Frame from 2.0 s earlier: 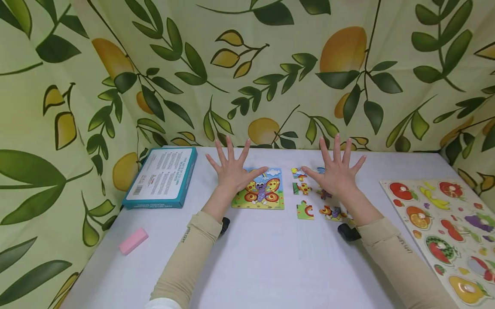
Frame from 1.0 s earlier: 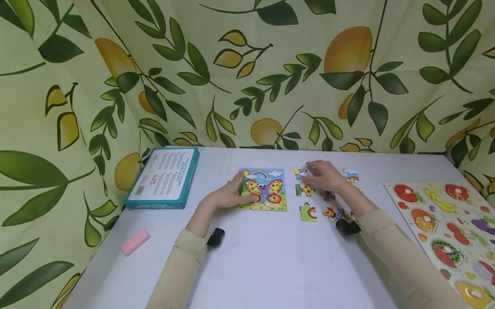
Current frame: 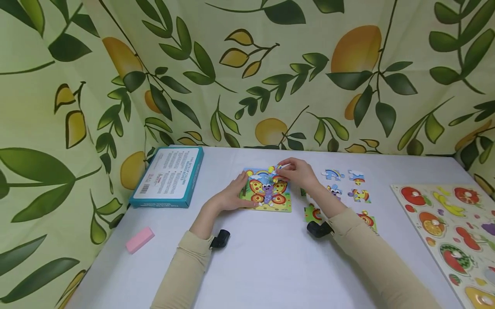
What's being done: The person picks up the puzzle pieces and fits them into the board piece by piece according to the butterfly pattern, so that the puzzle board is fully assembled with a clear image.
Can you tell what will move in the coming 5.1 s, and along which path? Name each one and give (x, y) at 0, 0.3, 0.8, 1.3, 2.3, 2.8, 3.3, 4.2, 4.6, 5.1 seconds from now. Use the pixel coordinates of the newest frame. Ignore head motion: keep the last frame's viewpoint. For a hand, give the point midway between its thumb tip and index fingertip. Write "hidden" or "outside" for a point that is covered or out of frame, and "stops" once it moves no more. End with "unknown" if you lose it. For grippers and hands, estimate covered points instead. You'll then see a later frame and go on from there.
sun corner puzzle piece: (274, 172) (256, 175) (251, 174) stops
rainbow puzzle piece: (334, 174) (334, 174) (334, 174) (334, 174) (334, 174) (334, 174) (334, 174) (289, 169) (271, 175) (263, 177)
right hand: (281, 168) (265, 172) (259, 176) (258, 176) (259, 175) (291, 165) (340, 172) (302, 166) (283, 171) (274, 173)

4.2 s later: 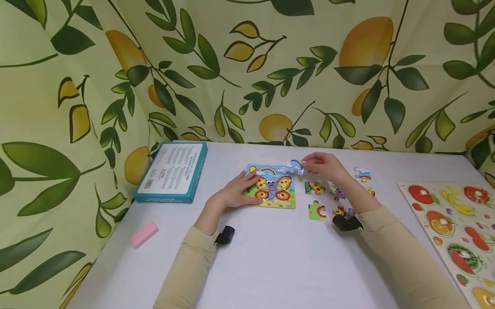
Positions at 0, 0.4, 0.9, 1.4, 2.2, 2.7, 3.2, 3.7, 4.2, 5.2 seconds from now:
rainbow puzzle piece: (294, 167) (276, 172) (267, 174) (267, 173) (267, 173) (267, 171) stops
cloud corner puzzle piece: (363, 175) (363, 175) (363, 175) (363, 175) (363, 175) (363, 175) (363, 175) (363, 175) (359, 173) (352, 168)
right hand: (308, 163) (288, 168) (278, 170) (276, 169) (276, 169) (277, 170) (276, 173) (277, 173) (338, 160) (358, 162)

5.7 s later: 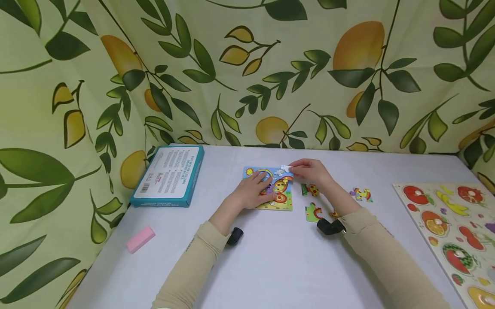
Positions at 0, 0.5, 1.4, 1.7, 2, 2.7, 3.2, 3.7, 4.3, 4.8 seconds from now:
right hand: (294, 168) (287, 170) (286, 171) (286, 172) (286, 172) (284, 174) (285, 175) (286, 176) (304, 176) (317, 189)

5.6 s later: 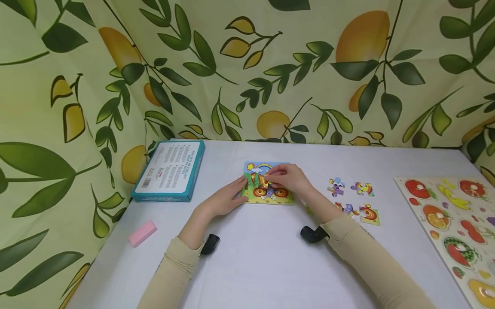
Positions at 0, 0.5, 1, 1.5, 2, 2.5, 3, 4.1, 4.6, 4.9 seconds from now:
butterfly face puzzle piece: (336, 186) (336, 186) (336, 186) (336, 186) (336, 186) (336, 186) (336, 186) (338, 187) (338, 183) (314, 177)
right hand: (269, 177) (261, 176) (260, 177) (261, 177) (261, 177) (260, 178) (260, 182) (333, 183) (341, 187) (321, 172)

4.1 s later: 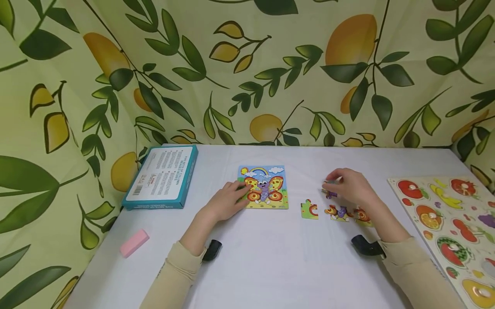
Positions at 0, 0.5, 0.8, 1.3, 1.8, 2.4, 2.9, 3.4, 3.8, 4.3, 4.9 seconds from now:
butterfly face puzzle piece: (330, 190) (330, 185) (306, 180) (267, 183) (261, 184) stops
right hand: (327, 185) (334, 189) (314, 175) (274, 177) (267, 179) stops

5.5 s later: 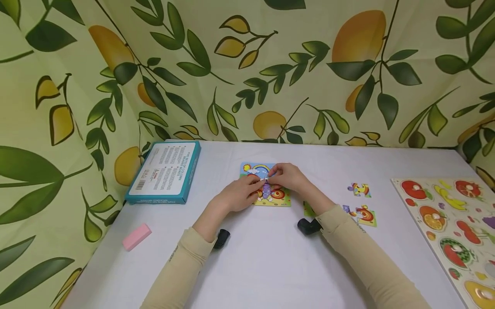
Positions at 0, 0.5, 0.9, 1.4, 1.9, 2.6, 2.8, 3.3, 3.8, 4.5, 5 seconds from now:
yellow wing puzzle piece: (359, 189) (359, 189) (359, 189) (355, 189) (299, 180) (278, 181) stops
right hand: (271, 179) (310, 177) (367, 189) (366, 190) (307, 174) (284, 176) (284, 177) (284, 178) (284, 178) (284, 183) (293, 184)

